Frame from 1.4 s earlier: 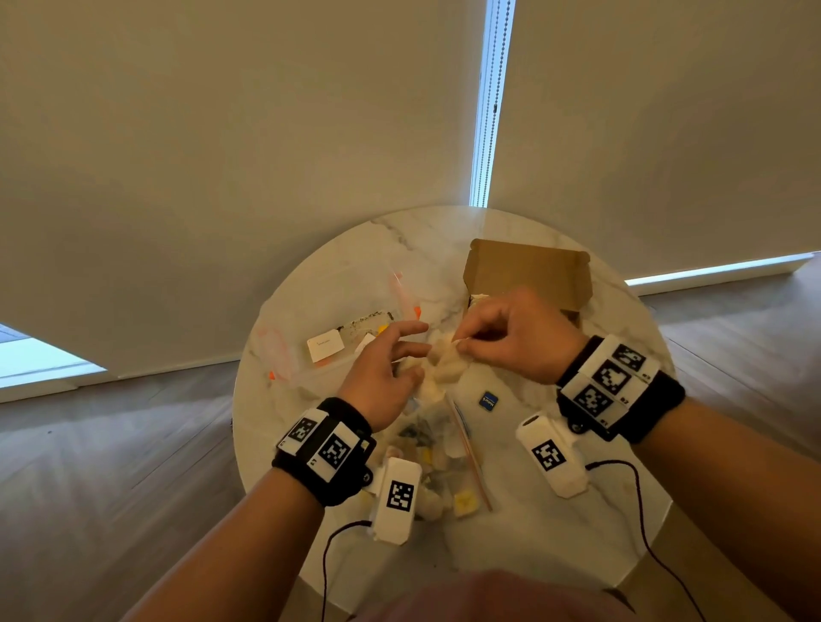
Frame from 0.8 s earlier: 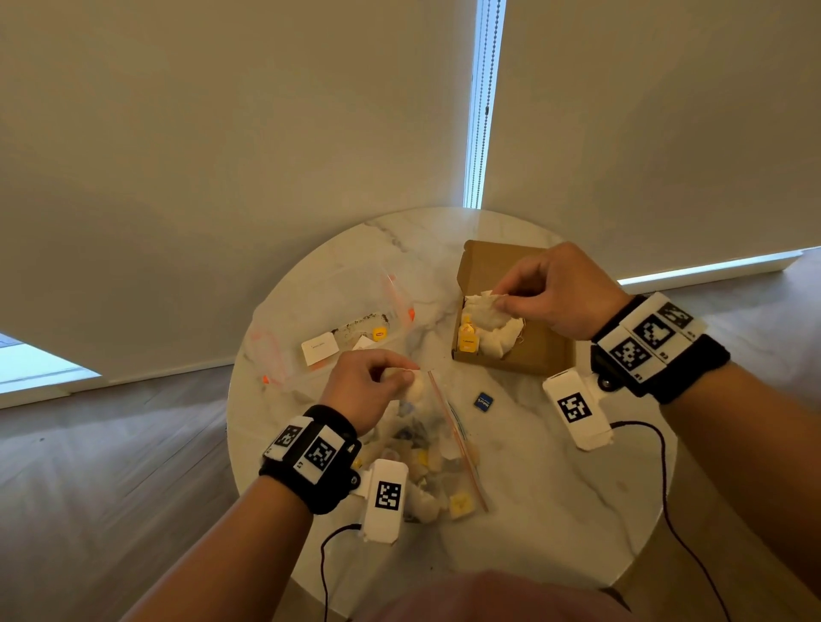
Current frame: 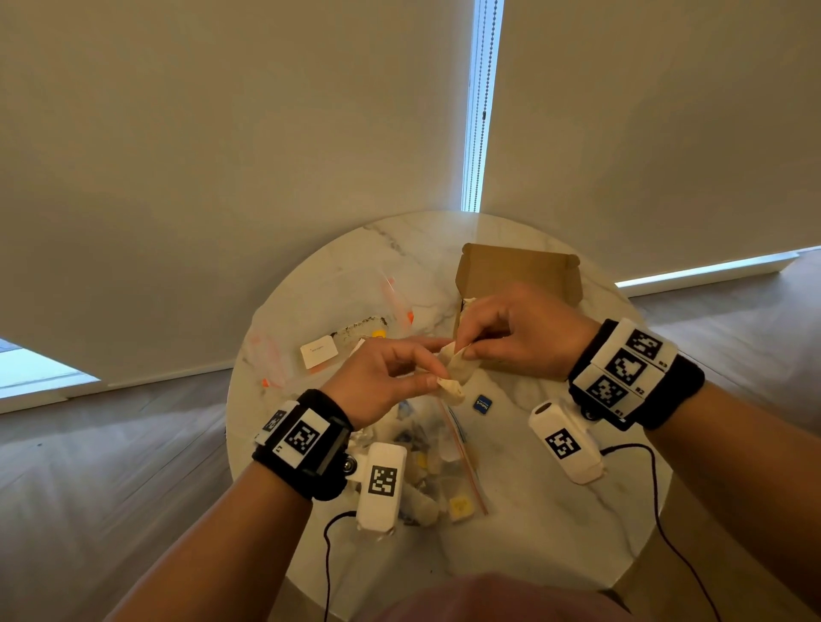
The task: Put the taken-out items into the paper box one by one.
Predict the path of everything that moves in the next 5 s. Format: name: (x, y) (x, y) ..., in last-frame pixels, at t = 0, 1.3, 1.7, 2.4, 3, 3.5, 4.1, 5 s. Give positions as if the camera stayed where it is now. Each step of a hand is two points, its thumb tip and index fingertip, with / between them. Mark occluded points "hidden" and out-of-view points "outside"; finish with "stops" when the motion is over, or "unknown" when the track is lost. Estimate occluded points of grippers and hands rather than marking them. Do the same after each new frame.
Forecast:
white tea bag: (455, 363) (450, 338) (504, 299) (512, 341) (514, 351) (510, 344) (503, 347) hidden
tea bag with yellow tag: (450, 389) (422, 317) (421, 337) (420, 341) (424, 340) (422, 348) (420, 343) (439, 345)
left hand: (438, 381)/(449, 377) (418, 338)/(425, 332) (418, 344)/(405, 313) (419, 352)/(418, 337) (420, 348)/(421, 337) (417, 355)/(422, 343) (414, 350)/(418, 340) (431, 346)/(435, 341)
right hand: (461, 356)/(453, 353) (466, 336)/(458, 328) (515, 295)/(514, 282) (516, 343)/(511, 341) (526, 356)/(521, 335) (521, 348)/(526, 352) (502, 355)/(509, 351) (442, 346)/(436, 341)

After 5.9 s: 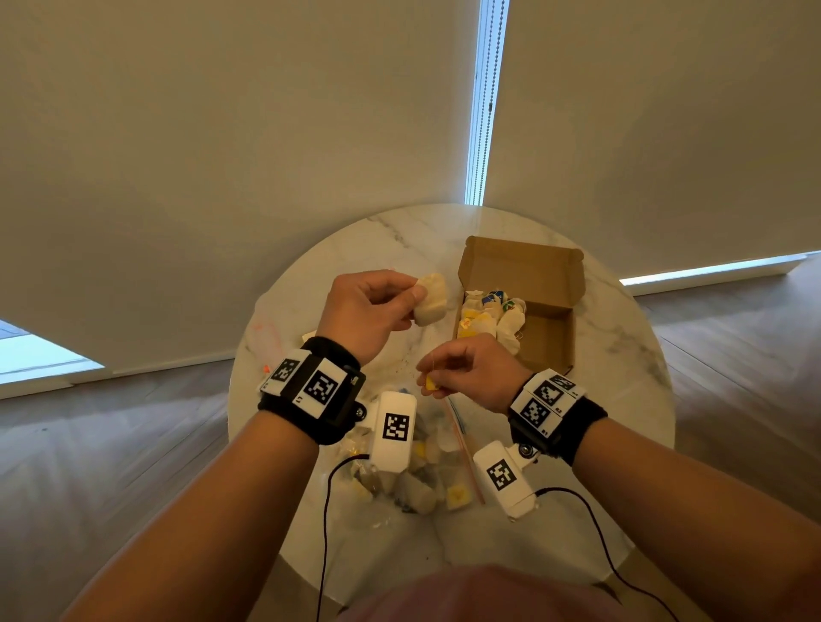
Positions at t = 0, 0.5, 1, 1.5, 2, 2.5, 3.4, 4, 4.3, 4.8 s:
tea bag with yellow tag: (431, 298) (422, 318) (428, 342) (426, 334) (426, 324) (438, 331) (535, 317) stops
left hand: (419, 290)/(422, 286) (410, 309)/(411, 308) (421, 333)/(426, 327) (422, 322)/(427, 317) (426, 316)/(424, 315) (428, 321)/(432, 299) (406, 341)/(416, 334) (406, 340)/(418, 332) (406, 344)/(418, 336) (465, 420)/(452, 419)
right hand: (433, 375)/(421, 368) (439, 387)/(424, 360) (424, 301)/(423, 293) (433, 316)/(430, 303) (436, 315)/(441, 314) (439, 319)/(435, 329) (539, 305)/(542, 309) (539, 303)/(537, 311) (548, 299)/(547, 305) (485, 389)/(484, 386)

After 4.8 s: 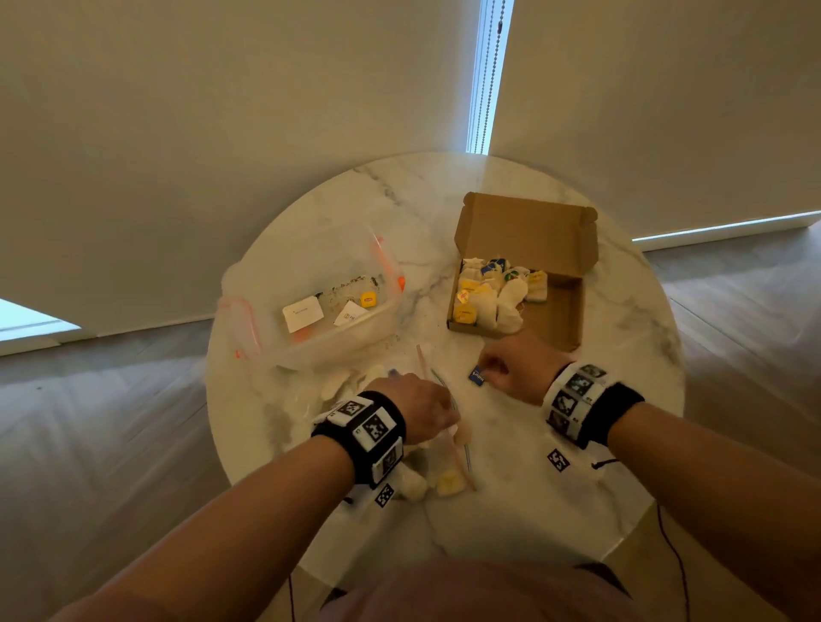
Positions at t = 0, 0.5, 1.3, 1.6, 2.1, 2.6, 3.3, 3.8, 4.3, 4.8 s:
bunch of tea bags: hidden hidden (442, 422) (483, 383) (461, 353) (437, 353) (433, 348) (426, 343) (422, 384) (422, 376)
clear zip bag of tea bags: (418, 451) (400, 446) (398, 453) (404, 454) outside stops
left hand: (459, 411)/(444, 406) (412, 441)/(402, 447) (415, 436)/(405, 439) (430, 425)/(415, 417) (466, 436)/(445, 353) (429, 417)/(453, 368) (360, 324)/(426, 328) (372, 327)/(460, 367) (437, 374)/(459, 355) (428, 358)/(442, 344)
right hand: (482, 374)/(481, 370) (452, 486)/(414, 398) (445, 444)/(437, 413) (474, 407)/(474, 381) (445, 381)/(448, 354) (415, 389)/(416, 356) (414, 390)/(406, 351) (406, 384)/(400, 347) (422, 405)/(408, 365) (410, 403)/(422, 341)

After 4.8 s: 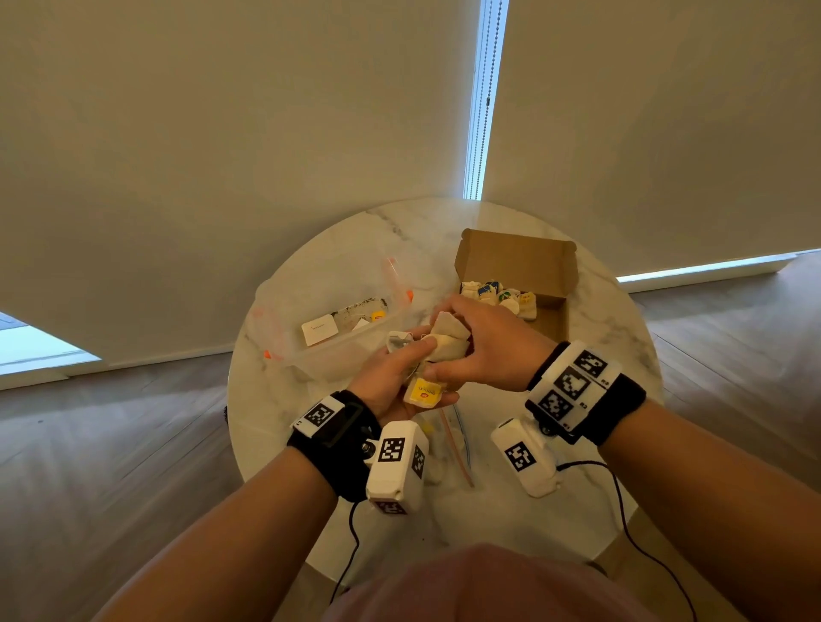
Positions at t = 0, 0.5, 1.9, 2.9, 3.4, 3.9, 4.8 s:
tea bag with blue tag: (449, 327) (461, 309) (478, 309) (450, 306) (456, 307) (457, 310) (450, 345)
bunch of tea bags: (431, 355) (427, 362) (408, 340) (412, 307) (415, 307) (415, 308) (411, 338)
left hand: (436, 341)/(447, 333) (430, 341)/(443, 333) (427, 331)/(426, 334) (433, 297)/(434, 303) (433, 296)/(436, 303) (436, 299)/(439, 305) (436, 336)/(435, 343)
right hand: (422, 371)/(432, 327) (471, 298)/(462, 308) (484, 289)/(475, 292) (439, 360)/(432, 359) (460, 387)/(440, 378) (456, 374)/(447, 370) (457, 307)/(450, 306)

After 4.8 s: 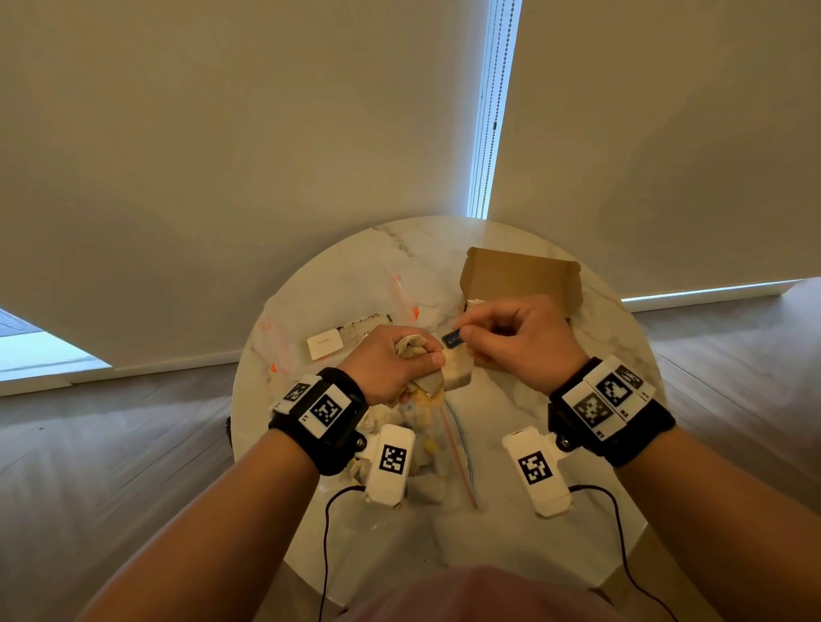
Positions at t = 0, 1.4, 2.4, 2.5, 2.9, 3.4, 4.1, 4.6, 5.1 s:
tea bag with blue tag: (455, 364) (435, 326) (452, 371) (451, 367) (523, 316) (537, 328) (530, 323) (528, 314) (525, 296)
bunch of tea bags: (417, 357) (400, 329) (417, 352) (415, 349) (414, 340) (420, 341) (420, 345) (416, 355) (411, 354)
left hand: (441, 354)/(441, 362) (427, 320)/(422, 324) (446, 357)/(446, 356) (445, 352)/(443, 353) (438, 335)/(439, 341) (442, 338)/(444, 345) (443, 342)/(444, 347) (427, 307)/(437, 337) (428, 320)/(439, 327)
right hand: (464, 327)/(456, 326) (437, 369)/(437, 369) (458, 345)/(457, 342) (454, 351)/(455, 342) (529, 311)/(522, 300) (542, 325)/(534, 320) (528, 331)/(541, 329) (477, 315)/(479, 313) (424, 375)/(417, 370)

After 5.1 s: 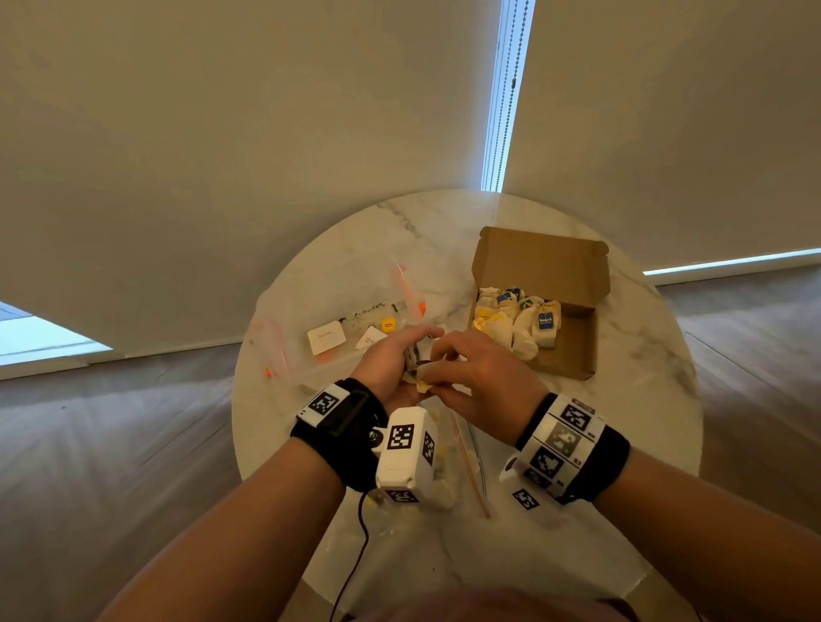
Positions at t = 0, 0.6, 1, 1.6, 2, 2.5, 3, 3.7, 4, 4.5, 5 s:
tea bag with yellow tag: hidden (485, 323) (444, 342) (450, 343) (456, 354) (454, 348) (475, 347) (527, 316) (558, 328) (543, 341) (538, 337)
bunch of tea bags: (416, 364) (426, 352) (423, 351) (416, 340) (423, 340) (424, 342) (423, 343) (420, 337) (414, 340) stops
left hand: (434, 325)/(447, 332) (424, 332)/(440, 327) (430, 339)/(445, 327) (433, 337)/(440, 325) (442, 335)/(454, 328) (449, 334)/(458, 321) (443, 339)/(457, 330) (451, 335)/(453, 334) (440, 339)/(444, 339) (433, 339)/(436, 337) (432, 311)/(438, 322)
right hand: (430, 389)/(422, 383) (488, 323)/(489, 327) (447, 343)/(442, 339) (462, 331)/(456, 329) (464, 344)/(451, 339) (456, 338)/(455, 332) (484, 323)/(474, 324) (532, 308)/(528, 303) (568, 321)/(565, 314) (552, 339)/(567, 334) (546, 317)/(550, 312)

